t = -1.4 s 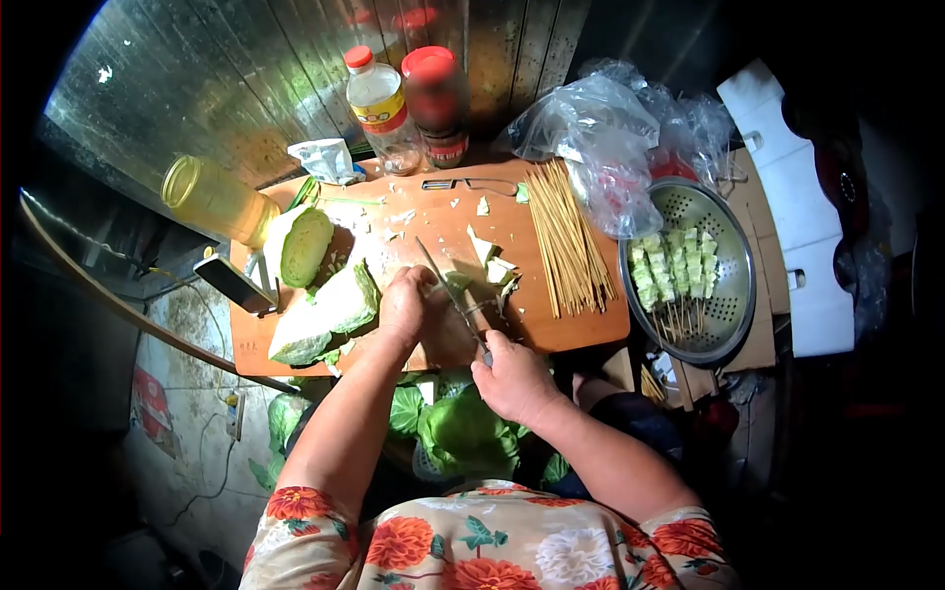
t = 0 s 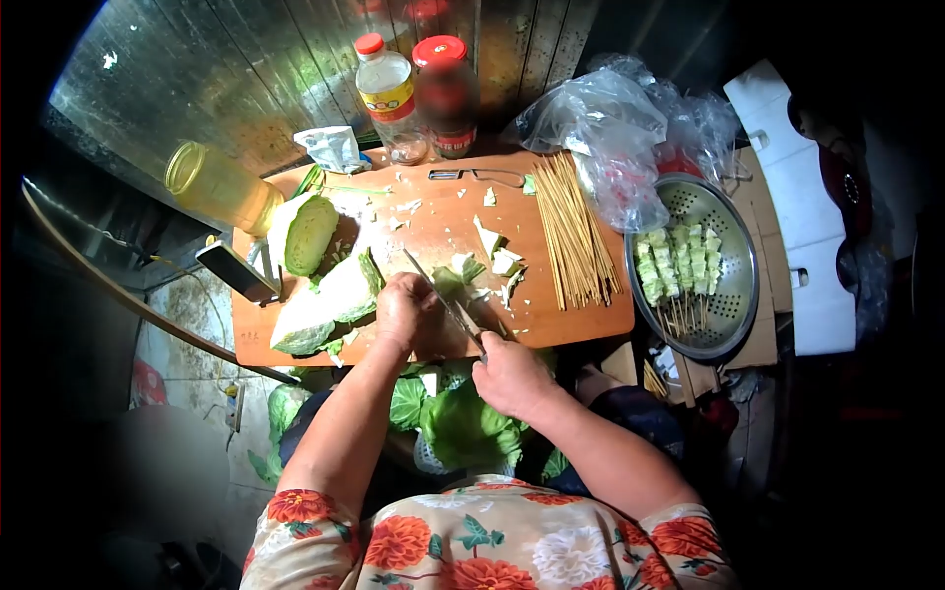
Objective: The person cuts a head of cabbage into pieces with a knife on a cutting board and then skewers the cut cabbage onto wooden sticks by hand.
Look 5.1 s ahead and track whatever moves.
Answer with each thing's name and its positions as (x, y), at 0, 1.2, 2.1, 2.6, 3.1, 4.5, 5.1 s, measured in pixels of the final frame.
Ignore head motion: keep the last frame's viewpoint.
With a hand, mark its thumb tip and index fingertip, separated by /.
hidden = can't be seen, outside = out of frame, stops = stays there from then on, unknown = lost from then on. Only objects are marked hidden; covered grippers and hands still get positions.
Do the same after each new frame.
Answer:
cleaver with wooden handle: (447, 305) (462, 276) (420, 297) (411, 312) (411, 314) (448, 267) (453, 306)
cabbage wedge: (351, 288) (351, 288) (396, 302) (402, 301) (402, 302) (348, 295) (348, 295)
left hand: (428, 298)/(426, 287) (470, 374)/(474, 358) (387, 295)/(371, 280) (393, 295)/(378, 288) (392, 295)/(378, 289) (415, 302)/(414, 290) (431, 296)/(422, 287)
right hand: (486, 362)/(488, 350) (484, 324)/(493, 317) (456, 354)/(462, 337) (452, 374)/(459, 354) (455, 378)/(462, 362) (463, 333)/(478, 328) (492, 369)/(501, 357)

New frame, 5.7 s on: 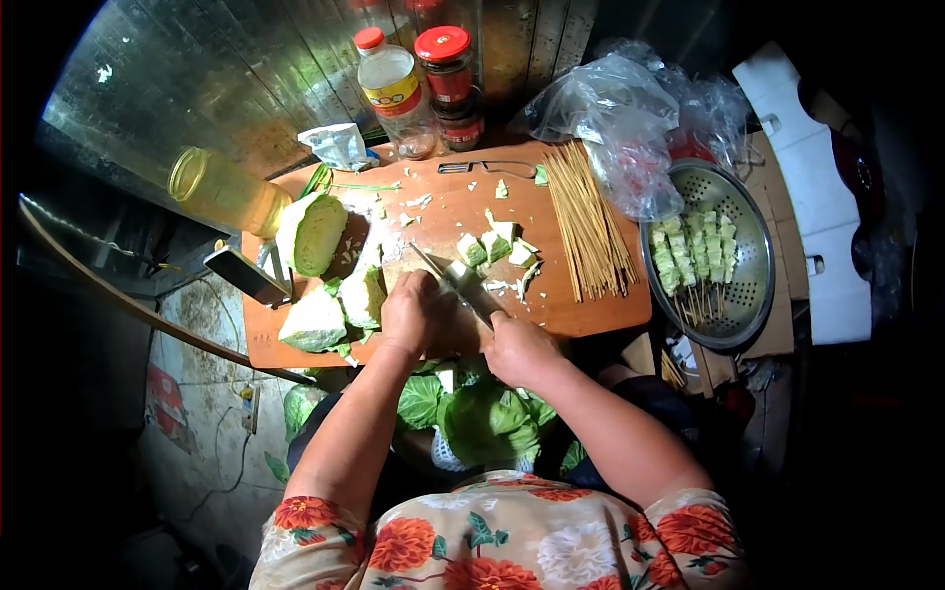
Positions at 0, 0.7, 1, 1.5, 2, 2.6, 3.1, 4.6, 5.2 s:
cleaver with wooden handle: (461, 292) (445, 311) (440, 304) (450, 284) (454, 277) (427, 290) (401, 313) (393, 314) (405, 324)
cabbage wedge: (362, 295) (362, 295) (362, 295) (362, 295) (362, 295) (359, 296) (390, 304) (395, 307) (400, 302)
left hand: (444, 296)/(431, 285) (432, 310)/(425, 296) (427, 310)/(423, 297) (420, 284)/(419, 265) (427, 277)/(422, 258) (338, 287)/(340, 270) (367, 304)/(365, 298) (390, 327)/(382, 321) (416, 380)/(417, 356)
right hand: (493, 340)/(501, 332) (489, 372)/(498, 359) (481, 356)/(485, 347) (485, 336)/(492, 330) (482, 333)/(491, 327) (461, 352)/(471, 341) (445, 380)/(455, 364) (429, 361)/(436, 346) (447, 369)/(452, 352)

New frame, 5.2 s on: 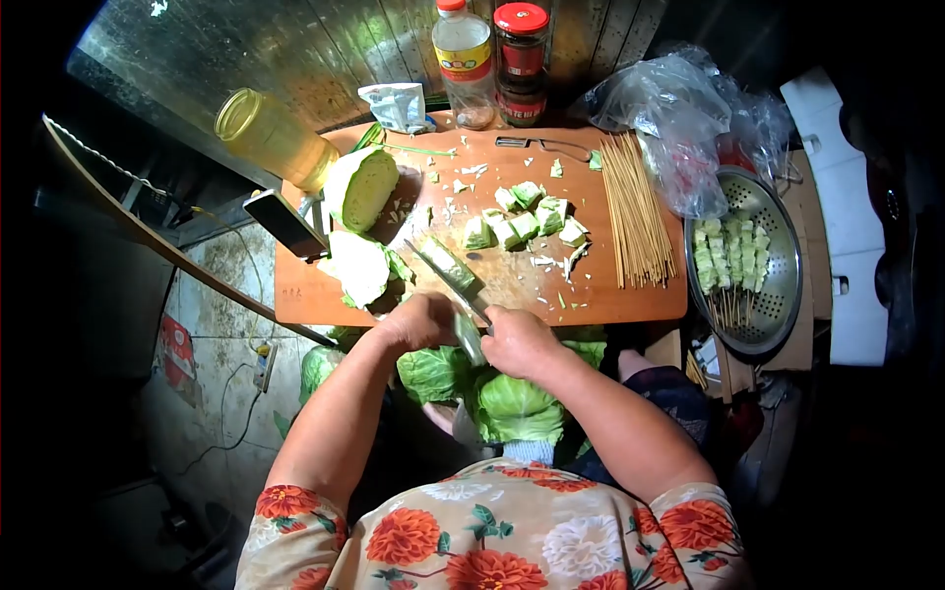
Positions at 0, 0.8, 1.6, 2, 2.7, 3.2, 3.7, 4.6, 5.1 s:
cleaver with wooden handle: (452, 288) (491, 242) (483, 280) (486, 286) (467, 270) (451, 287) (453, 290) (456, 289) (491, 369)
cabbage wedge: (447, 265) (458, 274) (460, 275) (462, 279) (458, 283) (449, 296) (444, 300) hidden hidden
cabbage chunk: hidden hidden hidden hidden hidden hidden hidden (450, 300) (357, 254)
left hand: (454, 347)/(457, 323) (437, 278)/(437, 267) (465, 289)/(455, 274) (467, 288)/(454, 272) (459, 299)/(450, 282) (451, 302)/(438, 292) (448, 302)/(439, 289) (455, 300)/(446, 296) (345, 261)/(348, 239)
right hand: (490, 337)/(494, 322) (510, 314)/(520, 302) (520, 349)/(529, 335) (524, 355)/(532, 339) (509, 324)/(511, 312) (502, 350)/(505, 328) (505, 349)/(508, 334) (504, 336)/(504, 326) (521, 377)/(513, 358)

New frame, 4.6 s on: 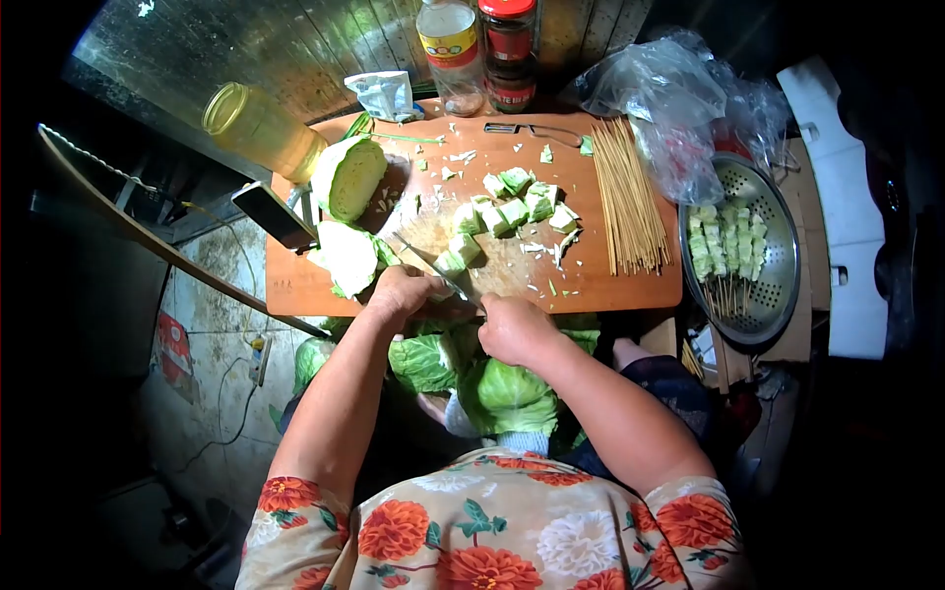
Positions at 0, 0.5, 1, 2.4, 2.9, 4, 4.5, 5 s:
cleaver with wooden handle: (442, 277) (477, 343) (493, 357) stops
few wooden skewers: hidden hidden hidden (536, 218) (478, 249) (494, 211) stops
cabbage chunk: (439, 289) (340, 243) (496, 248) (432, 204) (398, 194) (491, 246) (497, 249) (496, 254)
left hand: (443, 289)/(435, 284) (327, 250)/(332, 228) (499, 258)/(496, 237) (428, 211)/(417, 196) (396, 205)/(387, 189) (493, 263)/(484, 229) (422, 231)/(421, 214) (456, 278)/(443, 271)
right hand: (493, 325)/(493, 314) (510, 367)/(502, 347) (543, 396)/(529, 376) (566, 271)/(557, 275) (513, 320)/(503, 296) (507, 291)/(515, 281) (518, 285)/(528, 275) (515, 291)/(528, 279)

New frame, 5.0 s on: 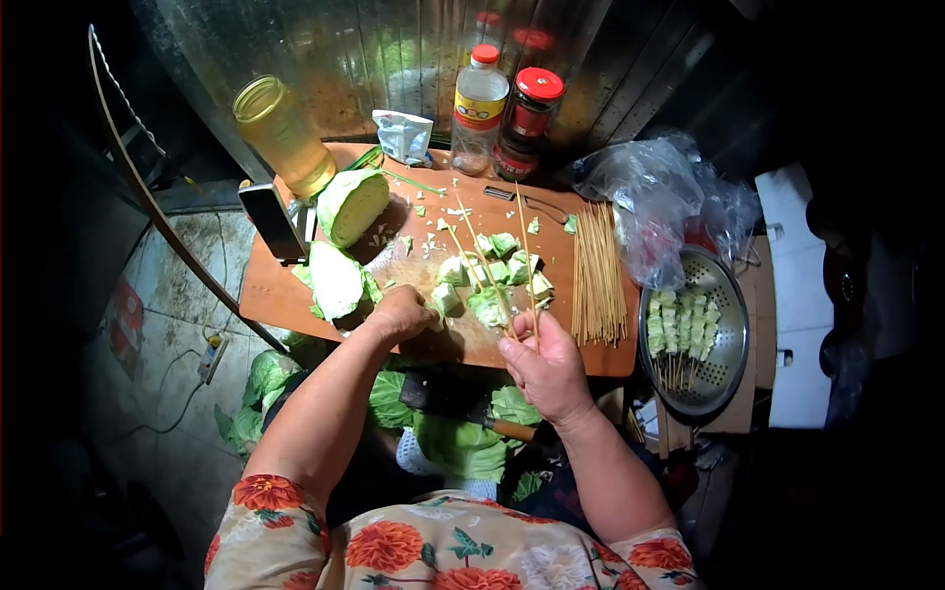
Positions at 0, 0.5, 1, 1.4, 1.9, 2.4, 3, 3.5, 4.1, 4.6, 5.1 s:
few wooden skewers: (499, 265) (467, 295) (455, 293) (463, 292) (469, 292) (482, 286) (502, 269) (509, 267) (507, 270) (490, 284) (484, 287)
cabbage chunk: (490, 307) (465, 328) (456, 325) (462, 328) (470, 328) (479, 325) (495, 305) (503, 303) (506, 313) (489, 325) (487, 327)
cabbage chunk: (430, 313) (410, 257) (390, 230) (392, 228) (409, 229) (443, 249) (481, 268) (491, 266) (489, 273) (470, 285) (466, 286)
cabbage chunk: (446, 299) (446, 299) (446, 299) (446, 299) (446, 299) (446, 299) (446, 299) (450, 301) (457, 251) (421, 219) (411, 220)
left hand: (436, 322)/(423, 313) (404, 253)/(401, 244) (390, 241)/(382, 220) (390, 235)/(379, 212) (407, 247)/(400, 214) (437, 268)/(436, 230) (425, 250)/(430, 223) (449, 300)/(442, 306) (455, 260)/(451, 243) (408, 228)/(408, 209) (400, 223)/(400, 207)
right hand: (502, 342)/(514, 333) (483, 360)/(491, 355) (472, 364)/(483, 355) (480, 366)/(490, 356) (484, 364)/(494, 356) (490, 364)/(503, 355) (508, 339)/(517, 334) (517, 339)/(528, 330) (518, 352)/(526, 346) (505, 365)/(517, 355) (502, 367)/(512, 358)

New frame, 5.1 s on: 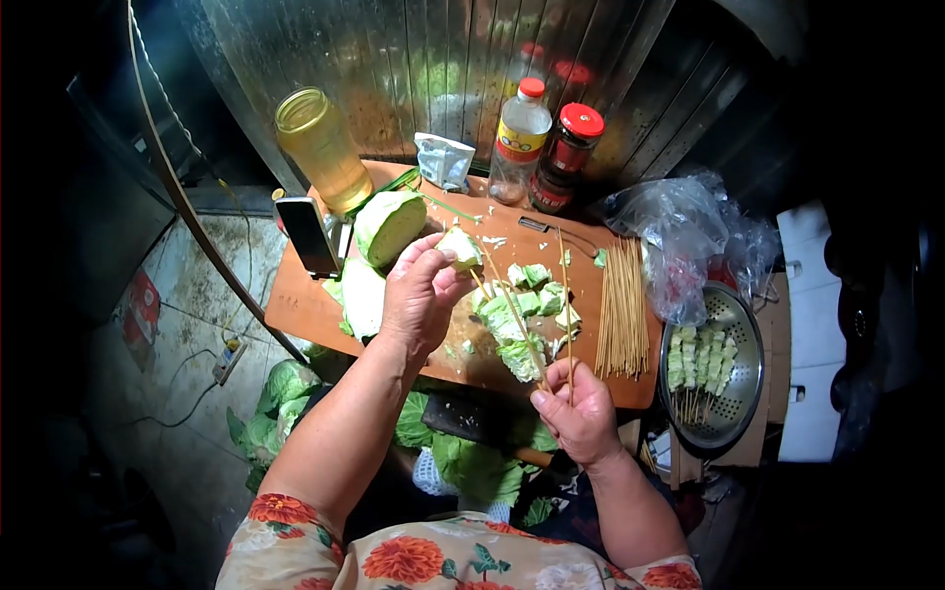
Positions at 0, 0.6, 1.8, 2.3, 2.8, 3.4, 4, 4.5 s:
few wooden skewers: (524, 319) (527, 321) (510, 328) (494, 335) (507, 328) (655, 296) (674, 305) (662, 307)
cabbage chunk: (524, 357) (527, 358) (505, 362) (485, 364) (503, 367) (635, 317) (655, 332) (644, 335)
cabbage chunk: (506, 317) (510, 318) (486, 326) (470, 328) (491, 331) (634, 281) (655, 294) (643, 298)
cabbage chunk: (459, 249) (469, 254) (468, 295) (456, 298) (478, 304) (629, 250) (648, 261) (635, 264)
left hand: (447, 251)/(445, 234) (458, 260)/(454, 241) (445, 264)/(481, 275) (448, 274)/(470, 283) (467, 279)/(496, 290) (523, 295)/(521, 289) (577, 332)/(564, 321) (566, 331)/(552, 328)
right hand: (536, 396)/(547, 388) (539, 395)/(547, 390) (519, 392)/(525, 391) (504, 402)/(507, 404) (515, 385)/(507, 385) (639, 342)/(620, 344) (662, 358)/(642, 358) (653, 359)/(633, 362)

